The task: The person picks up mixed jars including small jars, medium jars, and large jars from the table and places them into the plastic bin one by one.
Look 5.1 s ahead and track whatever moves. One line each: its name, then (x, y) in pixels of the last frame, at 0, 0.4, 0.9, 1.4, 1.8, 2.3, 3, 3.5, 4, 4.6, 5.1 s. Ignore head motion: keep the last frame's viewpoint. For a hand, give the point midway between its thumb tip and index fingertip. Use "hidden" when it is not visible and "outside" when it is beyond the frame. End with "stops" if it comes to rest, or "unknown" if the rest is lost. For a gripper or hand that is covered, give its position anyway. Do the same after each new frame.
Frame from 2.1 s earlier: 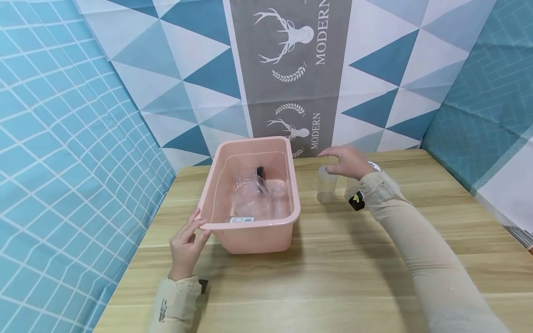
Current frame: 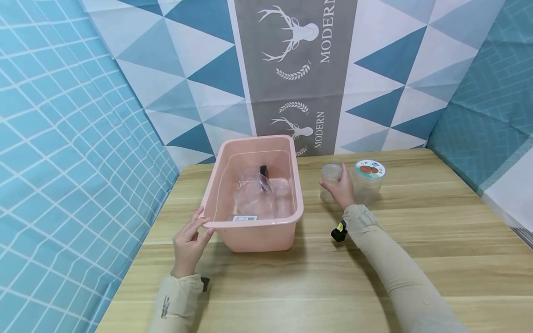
slim clear plastic jar: (331, 184) (330, 185) (329, 182) (332, 181) (334, 179) (336, 174) (340, 164) (336, 159) (334, 155) (327, 155) (322, 154)
right hand: (329, 171) (326, 175) (323, 169) (325, 168) (325, 166) (325, 163) (325, 150) (320, 146) (318, 143) (311, 142) (307, 142)

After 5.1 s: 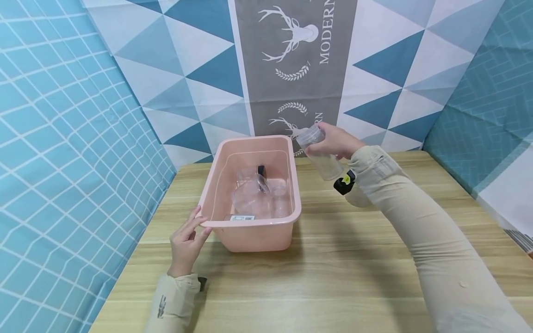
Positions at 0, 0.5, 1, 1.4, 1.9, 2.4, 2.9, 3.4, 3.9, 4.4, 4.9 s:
slim clear plastic jar: (321, 154) (315, 152) (308, 154) (299, 155) (297, 154) (288, 155) (281, 158) (275, 161) (266, 163) (264, 167) (264, 173)
right hand: (305, 142) (300, 140) (292, 140) (283, 141) (279, 141) (270, 141) (263, 145) (257, 147) (247, 150) (245, 154) (246, 166)

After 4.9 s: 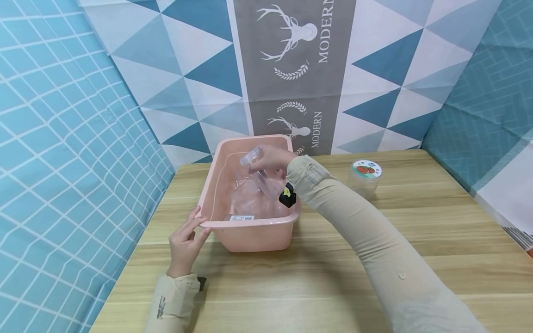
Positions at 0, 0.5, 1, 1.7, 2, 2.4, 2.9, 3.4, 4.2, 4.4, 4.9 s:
slim clear plastic jar: (264, 173) (262, 178) (259, 179) (260, 183) (254, 205) stops
right hand: (246, 166) (249, 171) (244, 171) (243, 173) (246, 173) (252, 173) (268, 178) (290, 185) (330, 181) (341, 183) (348, 178)

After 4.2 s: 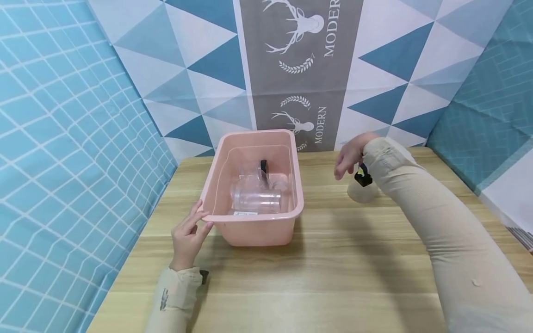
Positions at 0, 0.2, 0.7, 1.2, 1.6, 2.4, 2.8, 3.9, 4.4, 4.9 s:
right hand: (334, 177) (345, 179) (353, 175) (362, 170) (371, 169) (385, 172) (392, 181) (384, 166) (373, 165) (372, 165)

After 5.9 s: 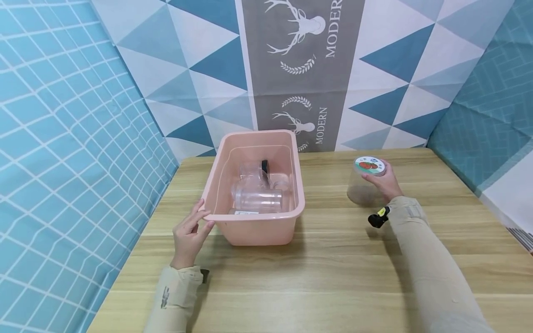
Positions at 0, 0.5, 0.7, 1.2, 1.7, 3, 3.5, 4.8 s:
wide clear jar with colorful label lid: (366, 180) (367, 181) (370, 180) (368, 179) (367, 173) (367, 154) (362, 148) (337, 140)
right hand: (369, 166) (365, 164) (366, 162) (363, 161) (360, 156) (357, 136) (352, 128) (324, 123)

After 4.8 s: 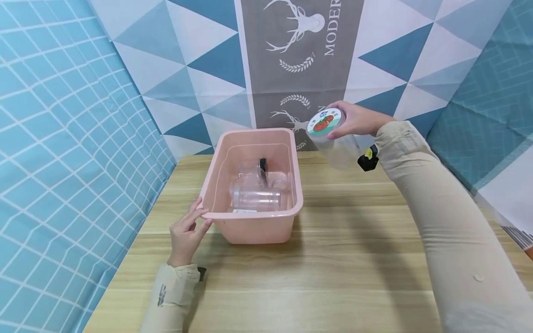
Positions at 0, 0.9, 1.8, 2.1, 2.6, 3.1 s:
wide clear jar with colorful label lid: (336, 139) (312, 138) (288, 143) (280, 148) (271, 154) (266, 168)
right hand: (323, 121) (298, 122) (272, 127) (264, 133) (251, 139) (258, 135)

